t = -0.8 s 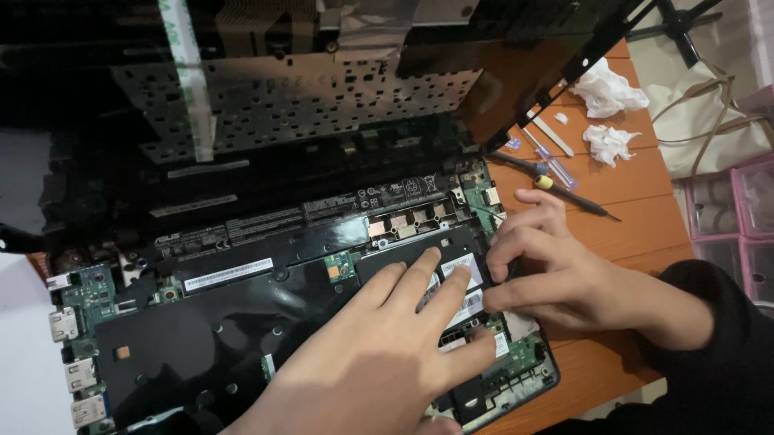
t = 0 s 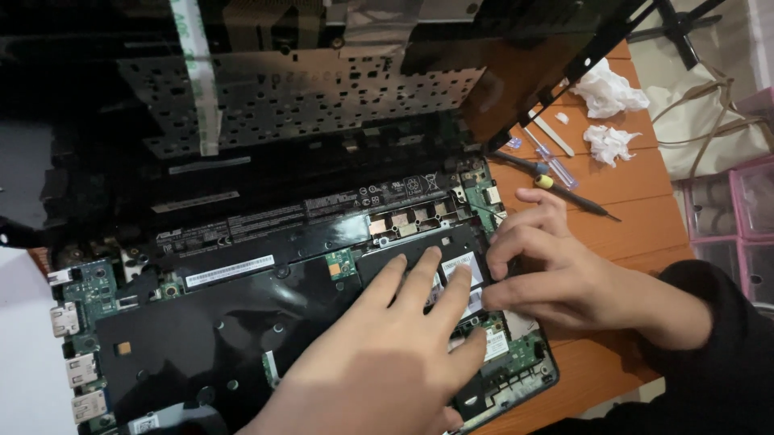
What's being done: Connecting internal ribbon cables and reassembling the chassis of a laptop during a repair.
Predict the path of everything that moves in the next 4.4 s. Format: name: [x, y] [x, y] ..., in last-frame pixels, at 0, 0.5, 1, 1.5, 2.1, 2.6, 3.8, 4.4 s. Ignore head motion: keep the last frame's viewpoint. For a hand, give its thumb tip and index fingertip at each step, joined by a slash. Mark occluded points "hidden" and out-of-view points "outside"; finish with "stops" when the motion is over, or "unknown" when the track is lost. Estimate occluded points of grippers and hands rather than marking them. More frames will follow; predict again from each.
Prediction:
left hand: [453, 420]/[474, 332] [467, 370]/[470, 330] [459, 423]/[477, 331] [451, 408]/[477, 325] [447, 412]/[474, 307] [440, 387]/[478, 318] [460, 375]/[470, 341] [474, 368]/[468, 338]

